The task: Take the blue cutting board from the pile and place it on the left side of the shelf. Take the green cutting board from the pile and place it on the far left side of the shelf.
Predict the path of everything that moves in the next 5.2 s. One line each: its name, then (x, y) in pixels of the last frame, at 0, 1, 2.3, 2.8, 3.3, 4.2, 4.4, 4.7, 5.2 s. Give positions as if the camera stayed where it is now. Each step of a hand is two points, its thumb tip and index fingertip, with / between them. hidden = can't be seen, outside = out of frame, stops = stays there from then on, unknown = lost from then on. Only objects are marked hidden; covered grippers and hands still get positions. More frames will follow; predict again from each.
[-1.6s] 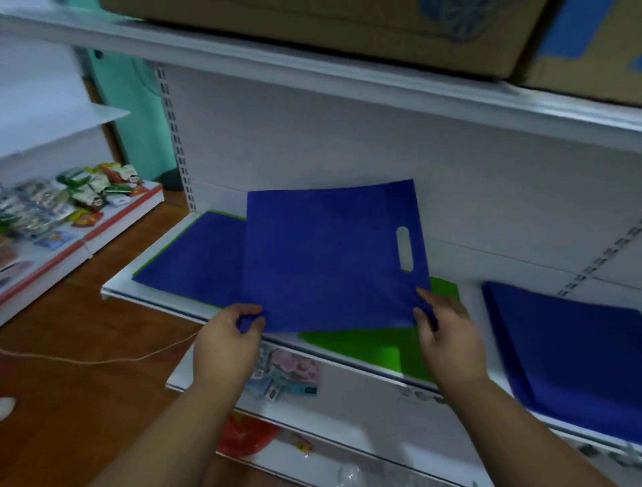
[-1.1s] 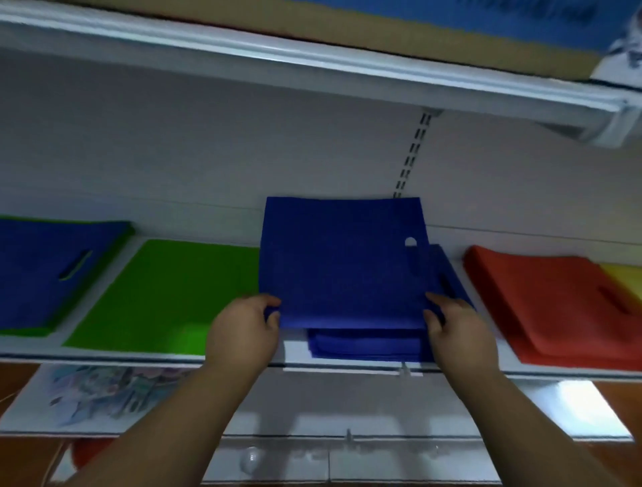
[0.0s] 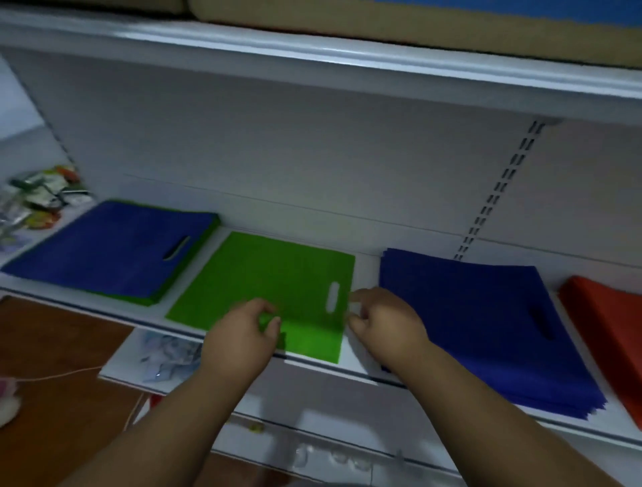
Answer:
blue flat bag with handle slot: (118, 248) (180, 262) (429, 309) (487, 317) stops
green flat bag with handle slot: hidden (130, 243) (130, 243) (130, 243) (130, 243) (230, 272) (260, 283) (264, 290) (274, 290)
left hand: (276, 318)/(272, 310) (28, 293)/(28, 283) (401, 338)/(392, 330) (281, 311)/(284, 300) (79, 298)/(79, 269) (124, 283)/(132, 272) (161, 298)/(171, 289) (176, 306)/(183, 298) (116, 293)/(122, 269)
right hand: (347, 312)/(349, 298) (141, 281)/(150, 276) (550, 359)/(554, 362) (326, 312)/(332, 311) (111, 289)/(128, 268) (281, 315)/(289, 300) (315, 331)/(317, 329) (319, 335)/(323, 337) (178, 306)/(192, 279)

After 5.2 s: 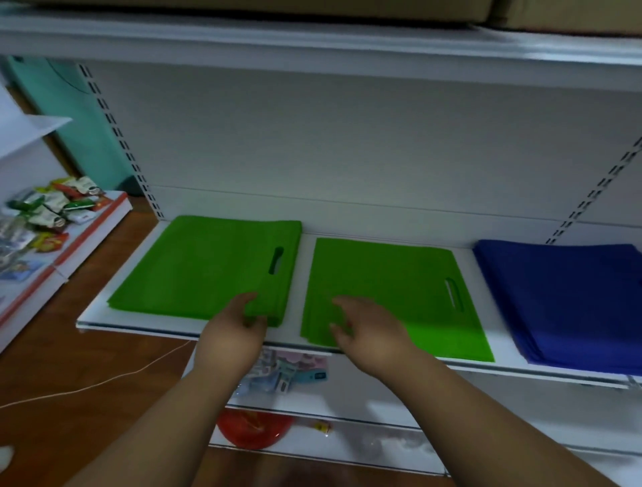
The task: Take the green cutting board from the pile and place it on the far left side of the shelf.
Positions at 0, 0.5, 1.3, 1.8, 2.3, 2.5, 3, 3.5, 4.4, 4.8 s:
green flat bag with handle slot: (214, 266) (218, 271) (367, 276) (386, 296) (395, 297) (395, 297) (395, 297) hidden hidden hidden
green flat bag with handle slot: hidden hidden (210, 267) (210, 267) (210, 267) (210, 267) (218, 273) (372, 282) (390, 296) (390, 296)
left hand: (260, 315)/(255, 289) (197, 323)/(196, 300) (288, 312)/(297, 310) (323, 337)/(323, 340) (228, 311)/(222, 292) (188, 316)/(177, 290) (144, 313)/(147, 303) (296, 328)/(299, 326) (245, 312)/(244, 289) (167, 328)/(175, 303)
right hand: (331, 322)/(330, 293) (265, 303)/(276, 307) (457, 324)/(461, 306) (469, 336)/(470, 332) (300, 324)/(303, 290) (258, 314)/(262, 287) (296, 317)/(297, 295) (459, 340)/(462, 327) (335, 324)/(334, 304) (256, 314)/(267, 314)

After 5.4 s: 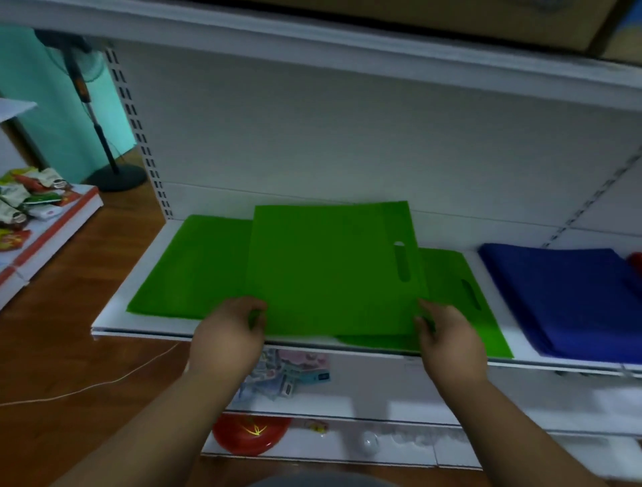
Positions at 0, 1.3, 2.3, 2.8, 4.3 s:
green flat bag with handle slot: (336, 269) (457, 297) (457, 297) hidden hidden
green flat bag with handle slot: (201, 266) (201, 266) (335, 258) (437, 293) (414, 295)
green flat bag with handle slot: hidden hidden (196, 267) (196, 267) (264, 282)
left hand: (261, 311)/(263, 302) (278, 310)/(264, 280) (257, 313)/(262, 302) (360, 323)/(359, 317) (188, 325)/(191, 313)
right hand: (419, 319)/(421, 303) (354, 313)/(348, 286) (417, 314)/(419, 294) (502, 332)/(500, 330) (332, 319)/(331, 305)

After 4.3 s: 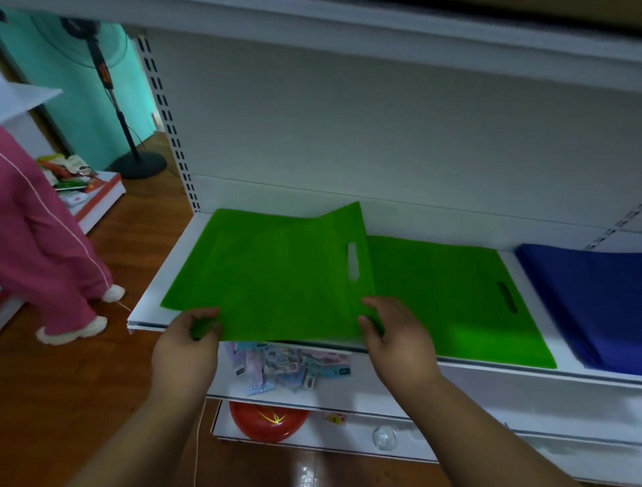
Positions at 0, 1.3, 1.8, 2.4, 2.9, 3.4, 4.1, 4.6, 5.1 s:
green flat bag with handle slot: (286, 276) (459, 298) (459, 298) (459, 298) hidden hidden hidden hidden hidden
green flat bag with handle slot: hidden (275, 265) (275, 265) (295, 265) (436, 277) (466, 300) (461, 301) (461, 301) hidden
green flat bag with handle slot: hidden hidden hidden (210, 264) (210, 264) (210, 264) (210, 264) (300, 267) (416, 278)
left hand: (216, 322)/(219, 310) (394, 318)/(386, 311) (254, 314)/(240, 284) (210, 316)/(218, 307) (369, 310)/(370, 305) (398, 319)/(395, 326) (224, 330)/(219, 300) (218, 324)/(221, 309) (375, 317)/(375, 296)
right hand: (362, 320)/(361, 306) (517, 325)/(515, 303) (340, 311)/(336, 285) (380, 324)/(372, 297) (526, 328)/(522, 308) (542, 341)/(534, 336) (323, 318)/(332, 303) (387, 327)/(382, 299) (536, 337)/(535, 324)

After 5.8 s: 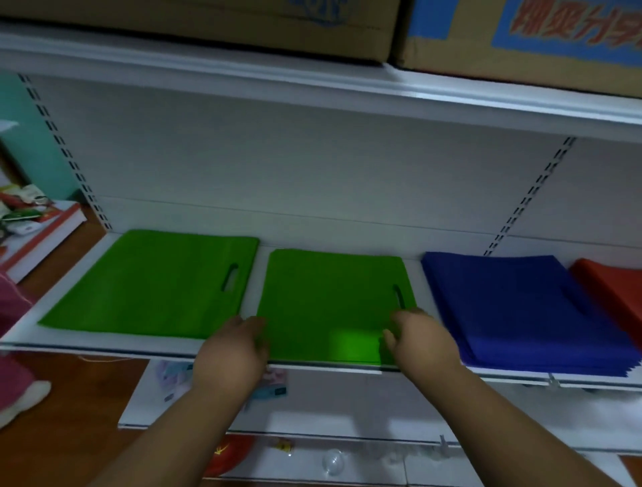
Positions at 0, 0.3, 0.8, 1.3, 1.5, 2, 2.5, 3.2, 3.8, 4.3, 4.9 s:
green flat bag with handle slot: (160, 282) (160, 282) (215, 288) (221, 276) (264, 271) (329, 301) (341, 304) (341, 304) (341, 304) hidden hidden
green flat bag with handle slot: hidden hidden hidden hidden (155, 277) (155, 277) (155, 277) (155, 277) (243, 278) (330, 294) (336, 303)
left hand: (261, 343)/(260, 332) (162, 317)/(157, 292) (93, 333)/(98, 317) (68, 318)/(79, 304) (135, 314)/(145, 298) (259, 333)/(263, 319) (261, 343)/(257, 321) (92, 359)/(106, 322) (98, 329)/(111, 318) (251, 320)/(255, 326) (261, 331)/(258, 312)
right hand: (385, 328)/(391, 326) (247, 305)/(256, 281) (218, 312)/(225, 306) (249, 304)/(247, 276) (302, 307)/(304, 287) (411, 327)/(415, 327) (381, 326)/(386, 318) (200, 331)/(217, 315) (280, 333)/(281, 312) (408, 333)/(410, 322) (372, 323)/(377, 309)

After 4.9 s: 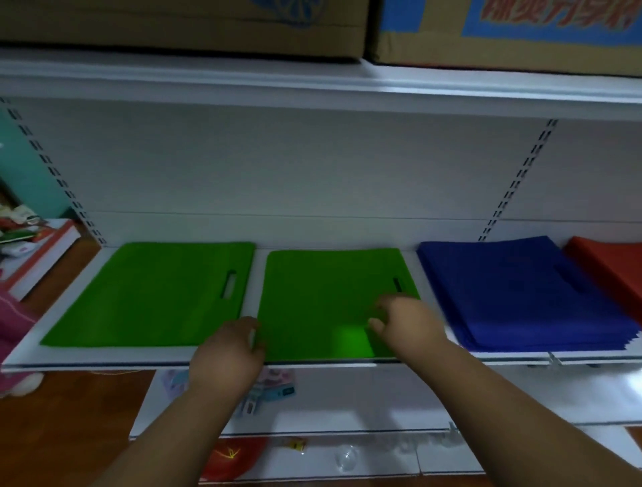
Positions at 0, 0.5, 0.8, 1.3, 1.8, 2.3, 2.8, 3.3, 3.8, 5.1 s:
green flat bag with handle slot: (159, 293) (159, 293) (207, 297) (268, 276) (331, 301) (336, 303) (336, 303) (336, 303) hidden hidden
green flat bag with handle slot: hidden hidden hidden (151, 292) (151, 292) (151, 292) (151, 292) (193, 299) (315, 286) (325, 304)
left hand: (261, 336)/(257, 317) (91, 361)/(105, 320) (63, 378)/(76, 359) (140, 348)/(153, 325) (260, 345)/(267, 330) (273, 331)/(267, 320) (104, 347)/(105, 315) (55, 351)/(60, 348) (223, 327)/(229, 325) (106, 350)/(104, 317)
right hand: (371, 318)/(374, 304) (193, 331)/(213, 314) (218, 344)/(219, 333) (322, 335)/(317, 301) (422, 338)/(417, 340) (400, 324)/(402, 326) (209, 330)/(213, 307) (233, 352)/(226, 339) (383, 323)/(385, 304) (212, 328)/(217, 296)

